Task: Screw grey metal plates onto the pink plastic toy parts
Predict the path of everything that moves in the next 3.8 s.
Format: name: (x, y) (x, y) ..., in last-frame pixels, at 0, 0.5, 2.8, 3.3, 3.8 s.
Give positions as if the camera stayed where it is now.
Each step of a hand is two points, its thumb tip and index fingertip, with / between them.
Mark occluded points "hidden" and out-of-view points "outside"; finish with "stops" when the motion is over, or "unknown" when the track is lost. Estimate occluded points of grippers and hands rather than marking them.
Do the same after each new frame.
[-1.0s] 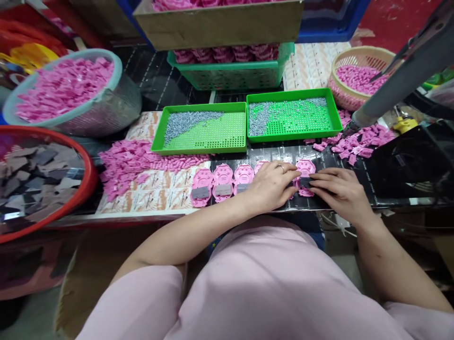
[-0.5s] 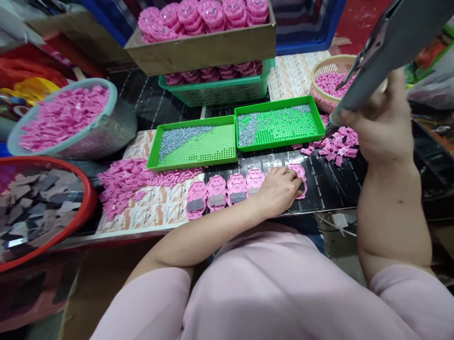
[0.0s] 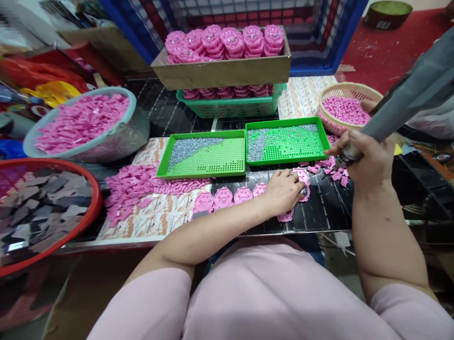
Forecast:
grey electric screwdriver: (397, 106) (373, 94) (382, 155) (383, 155) (394, 143)
right hand: (349, 132)/(361, 103) (320, 105)/(337, 89) (337, 147)/(356, 132) (329, 146)/(351, 131) (340, 130)/(355, 123)

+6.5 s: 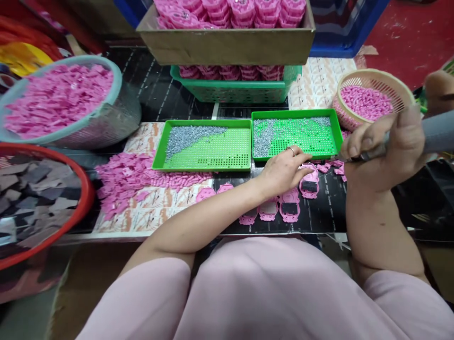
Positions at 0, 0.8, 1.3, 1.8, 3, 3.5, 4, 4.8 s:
grey electric screwdriver: (426, 135) (412, 174) (415, 178) (419, 181) hidden hidden (410, 140) (366, 96)
left hand: (310, 169)/(309, 158) (305, 188)/(296, 185) (311, 196)/(306, 191) (311, 194)/(306, 191) (313, 196)/(308, 179) (315, 195)/(305, 184) (315, 197)/(306, 181) (311, 208)/(314, 187)
right hand: (411, 103)/(371, 142) (359, 158)/(375, 154) unknown

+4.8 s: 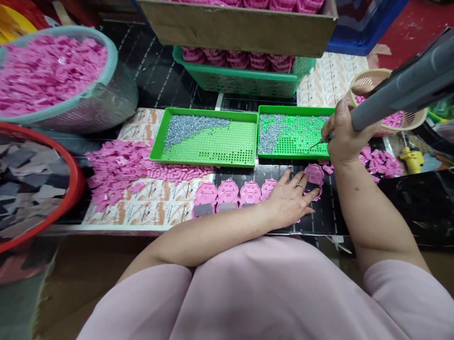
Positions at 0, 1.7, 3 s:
grey electric screwdriver: (390, 96) hidden (381, 115)
pink toy part with dark plate: hidden (294, 205) (292, 183)
left hand: (314, 209)/(318, 188) (303, 202)/(304, 192) (292, 197)/(289, 188)

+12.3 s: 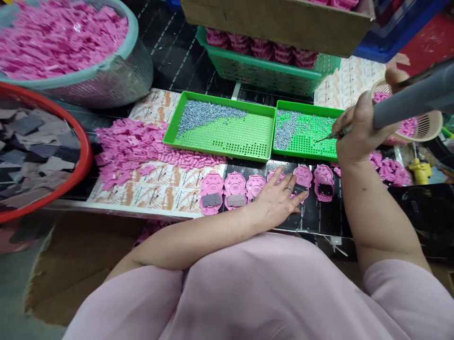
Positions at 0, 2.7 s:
grey electric screwdriver: (401, 107) (448, 140)
left hand: (299, 209)/(307, 190) (281, 190)/(281, 184)
right hand: (368, 89)/(377, 86) (395, 124)/(434, 99)

